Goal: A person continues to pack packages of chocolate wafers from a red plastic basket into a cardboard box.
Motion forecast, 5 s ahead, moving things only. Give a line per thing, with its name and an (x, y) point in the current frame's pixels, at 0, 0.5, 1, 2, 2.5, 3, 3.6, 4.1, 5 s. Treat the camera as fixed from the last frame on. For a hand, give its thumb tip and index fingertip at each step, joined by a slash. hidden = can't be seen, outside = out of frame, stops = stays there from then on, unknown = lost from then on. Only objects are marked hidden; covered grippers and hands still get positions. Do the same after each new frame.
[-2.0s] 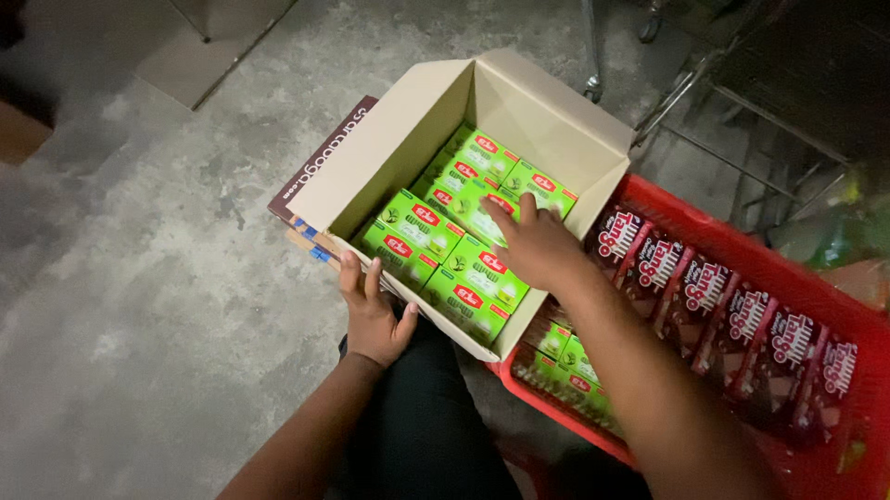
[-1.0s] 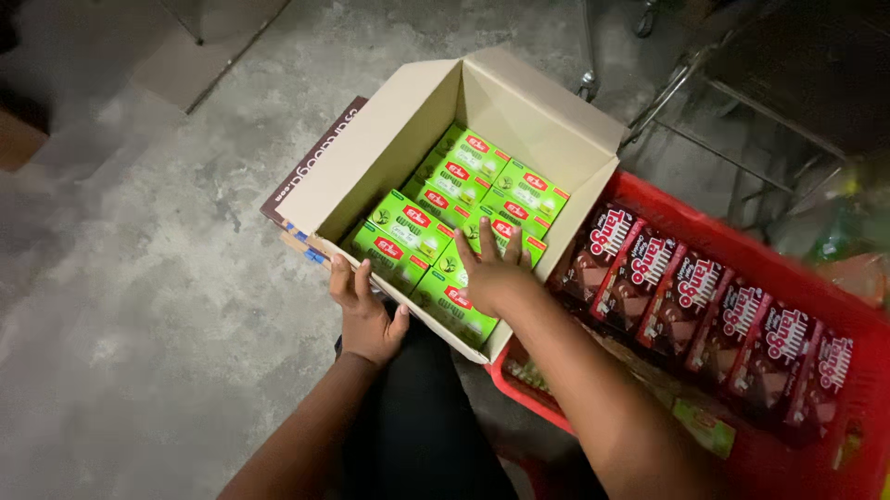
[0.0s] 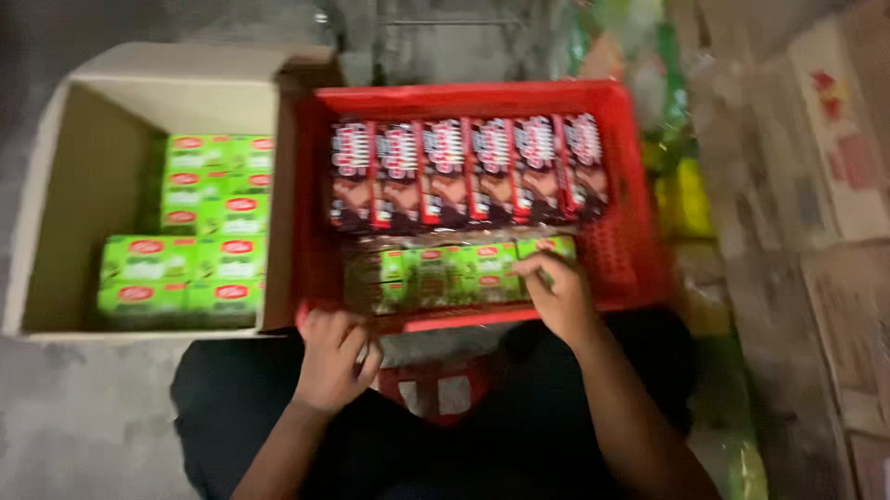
green tea box: (547, 250) (547, 250) (542, 249) (538, 257) (496, 256) (323, 210) (86, 188) (141, 218) (154, 222)
left hand: (372, 341)/(366, 339) (414, 317)/(385, 334) (411, 313)/(406, 318) (414, 313)/(412, 309) (381, 323)/(379, 311) (178, 340)/(68, 348) (205, 326)/(93, 328) stops
right hand: (532, 272)/(517, 272) (545, 264)/(539, 246) (527, 251)/(534, 242) (542, 277)/(526, 236) (512, 274)/(523, 226) (338, 259)/(344, 199) (94, 223)/(64, 179) (134, 274)/(120, 234) (234, 279)/(215, 280)

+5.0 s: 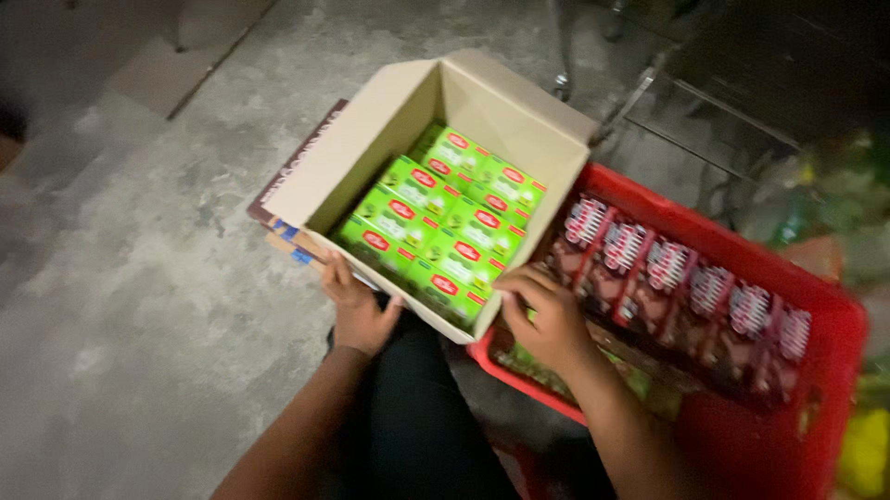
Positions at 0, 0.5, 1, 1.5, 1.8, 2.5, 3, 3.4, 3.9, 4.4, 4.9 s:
green tea box: (613, 402) (613, 402) (613, 402) (613, 402) (613, 402) (607, 403) (641, 399) (684, 401) (608, 322) (492, 153) (501, 191)
left hand: (403, 298)/(337, 251) (475, 382)/(474, 369) (587, 399)/(552, 402) (573, 388)/(548, 393) (572, 391)/(554, 395) (575, 390)/(554, 396) (584, 389)/(556, 397) (575, 390)/(557, 389) (407, 307)/(385, 280) (411, 301)/(378, 260) (414, 304)/(382, 261)
right hand: (504, 295)/(489, 287) (690, 473)/(676, 460) (727, 435)/(717, 424) (617, 396)/(634, 399) (623, 401)/(636, 395) (610, 391)/(616, 393) (650, 428)/(635, 388) (708, 452)/(722, 405) (630, 378)/(662, 329) (507, 203)/(514, 157) (522, 212)/(506, 195)

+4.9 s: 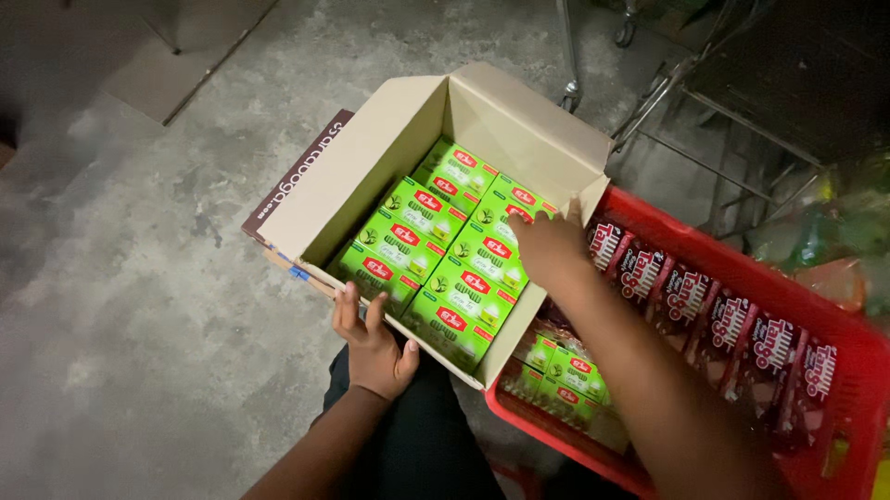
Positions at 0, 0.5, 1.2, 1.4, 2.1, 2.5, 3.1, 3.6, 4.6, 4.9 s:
green tea box: (634, 401) (634, 401) (634, 401) (634, 401) (634, 401) (627, 400) (626, 401) (702, 448) (559, 275) (467, 171)
left hand: (420, 342)/(386, 295) (417, 341)/(384, 295) (413, 343)/(377, 298) (428, 365)/(411, 338) (589, 425)/(553, 423) (575, 417)/(545, 425) (578, 416)/(549, 427) (585, 416)/(564, 413) (417, 339)/(378, 292) (425, 341)/(386, 292)
right hand: (535, 241)/(518, 220) (459, 274)/(474, 220) (584, 401)/(565, 396) (649, 475)/(639, 466) (661, 445)/(655, 434) (619, 415)/(624, 393) (616, 421)/(631, 401) (717, 470)/(710, 448) (587, 295)/(615, 281) (473, 180)/(492, 169)

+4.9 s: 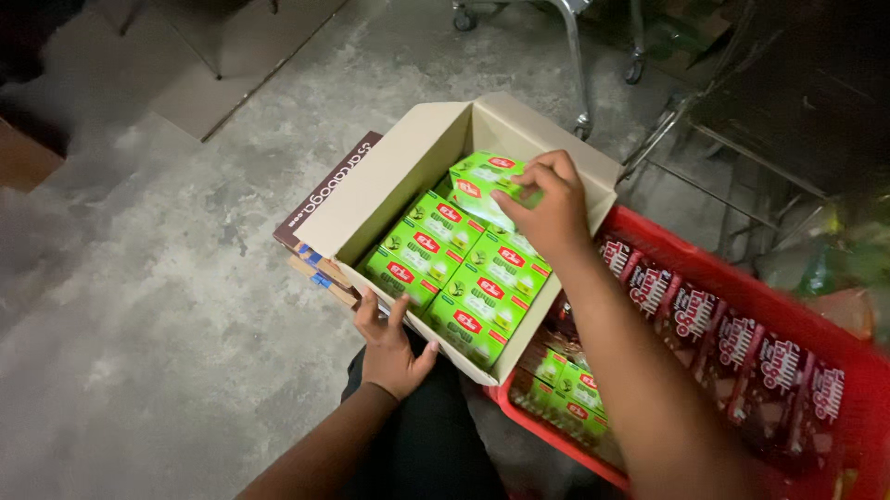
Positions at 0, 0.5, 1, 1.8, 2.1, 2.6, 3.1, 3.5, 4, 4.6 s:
green tea box: (489, 187) (466, 185) (477, 162) (466, 190) stops
left hand: (442, 346)/(408, 297) (444, 346)/(411, 299) (443, 346)/(411, 299) (446, 349)/(413, 302) (444, 348)/(409, 298) (429, 342)/(399, 298) (587, 458)/(578, 454) (593, 438)/(569, 434) (603, 429)/(571, 431) (593, 432)/(569, 431)
right hand: (496, 195)/(514, 185) (465, 202)/(485, 195) (485, 201)/(516, 185) (455, 233)/(464, 194) (453, 251)/(456, 213) (593, 425)/(576, 418) outside (727, 486)/(720, 493) (612, 420)/(611, 420) (600, 411)/(608, 410)

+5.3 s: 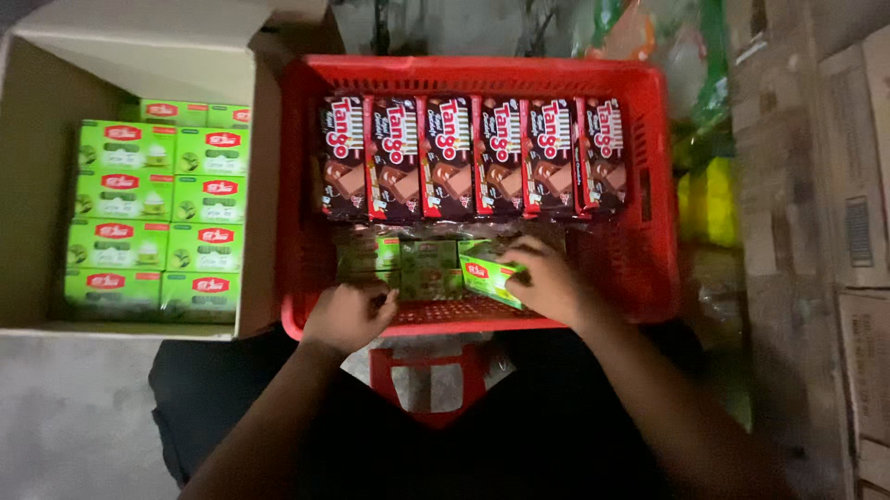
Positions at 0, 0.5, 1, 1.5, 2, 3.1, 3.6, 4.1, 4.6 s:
green tea box: (494, 274) (452, 294) (173, 129) (146, 89) (183, 96) (215, 109) stops
left hand: (395, 299)/(379, 312) (260, 372)/(253, 359) (151, 331)/(83, 319) (167, 329)/(102, 312) (164, 330)/(106, 312) (114, 329)/(75, 312) (165, 135)/(160, 119) (188, 129)/(163, 91) (148, 138)/(128, 106)
right hand: (512, 285)/(500, 263) (496, 285)/(469, 265) (216, 137)/(150, 101) (171, 112)/(134, 88) (233, 119)/(202, 108) (207, 243)/(201, 227) (331, 354)/(333, 325) (351, 366)/(345, 326) (316, 364)/(327, 331)

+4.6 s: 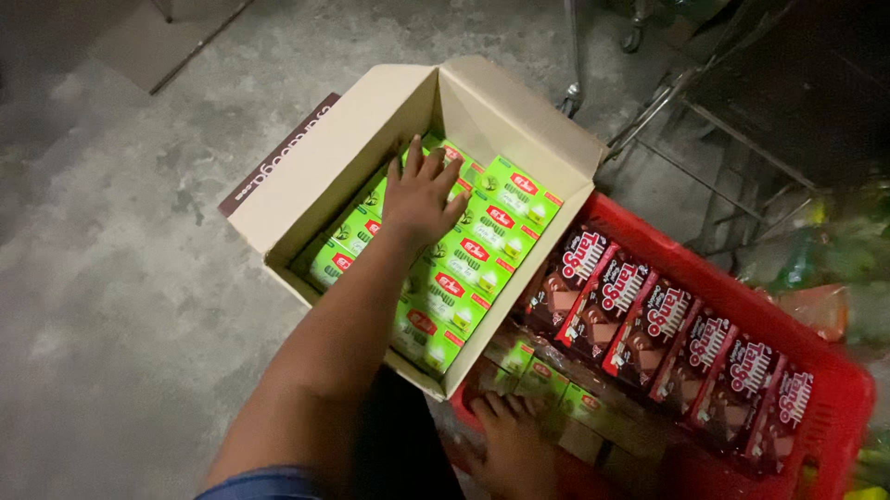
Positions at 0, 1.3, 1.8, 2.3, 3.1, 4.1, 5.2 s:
green tea box: (545, 376) (545, 376) (545, 376) (558, 379) (628, 416) (451, 125) (453, 142)
left hand: (470, 189)/(463, 153) (410, 379)/(390, 332) (401, 372)/(380, 329) (402, 366)/(393, 335) (403, 366)/(390, 333) (399, 361)/(399, 335) (398, 358)/(394, 334)
right hand: (453, 441)/(473, 413) (576, 423)/(571, 412) (583, 426)/(546, 397) (564, 391)/(557, 381) (650, 451)/(642, 400) (460, 170)/(472, 131) (426, 234)/(431, 184)

